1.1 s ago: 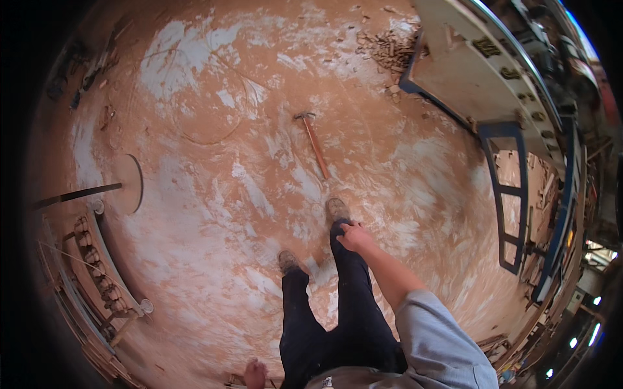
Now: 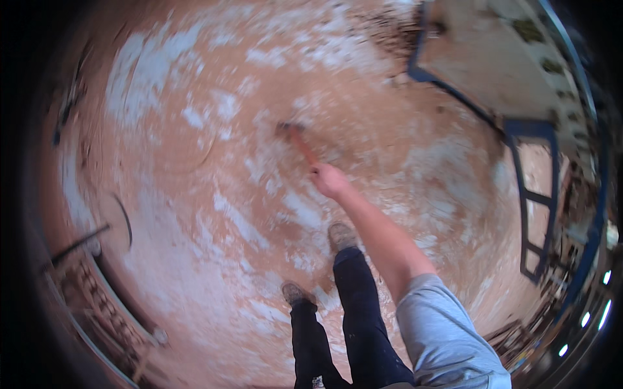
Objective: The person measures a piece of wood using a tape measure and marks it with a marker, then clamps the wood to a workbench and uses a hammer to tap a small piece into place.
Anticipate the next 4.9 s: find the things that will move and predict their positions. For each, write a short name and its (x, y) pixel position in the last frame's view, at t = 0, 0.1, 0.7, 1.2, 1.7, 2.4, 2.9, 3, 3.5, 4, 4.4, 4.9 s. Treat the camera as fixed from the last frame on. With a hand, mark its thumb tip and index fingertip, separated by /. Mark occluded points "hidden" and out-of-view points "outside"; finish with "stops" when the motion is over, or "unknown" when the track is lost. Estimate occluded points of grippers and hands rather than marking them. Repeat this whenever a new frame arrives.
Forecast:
claw hammer with wooden handle: (304, 151) (328, 161) outside outside outside outside outside outside outside (481, 372) (509, 360) (544, 320)
left hand: (274, 375)/(276, 375) (260, 369)/(262, 369) (204, 322)/(206, 326) (362, 375)/(361, 364) (419, 385)/(421, 376) outside outside outside outside/(469, 385) (473, 371)/(470, 367) (510, 336)/(508, 332) (525, 326)/(522, 323)
right hand: (312, 180)/(314, 177) (326, 174)/(328, 171) outside outside outside outside outside outside outside (476, 373)/(473, 374) (504, 365)/(502, 364) (539, 324)/(535, 325)

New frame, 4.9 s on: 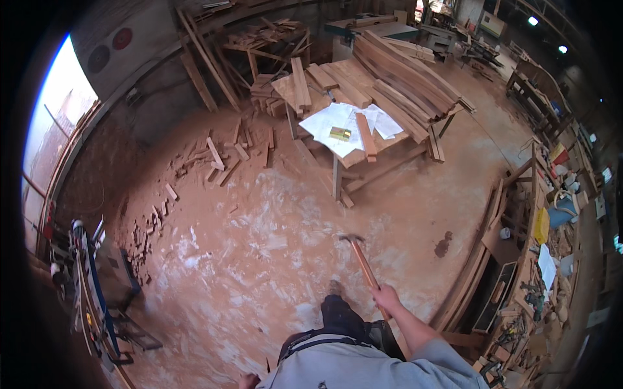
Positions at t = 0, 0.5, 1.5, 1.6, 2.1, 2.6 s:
claw hammer with wooden handle: (366, 269) (332, 150) (332, 136) (333, 136) hidden hidden
left hand: (256, 369)/(255, 366) (244, 317)/(244, 317) (256, 276)/(253, 280) (250, 266)/(247, 271) (265, 319)/(264, 325) outside
right hand: (371, 288)/(374, 293) (330, 175)/(336, 181) (336, 164)/(338, 155) (323, 167)/(324, 157) (275, 180)/(275, 176) (216, 211)/(220, 210)

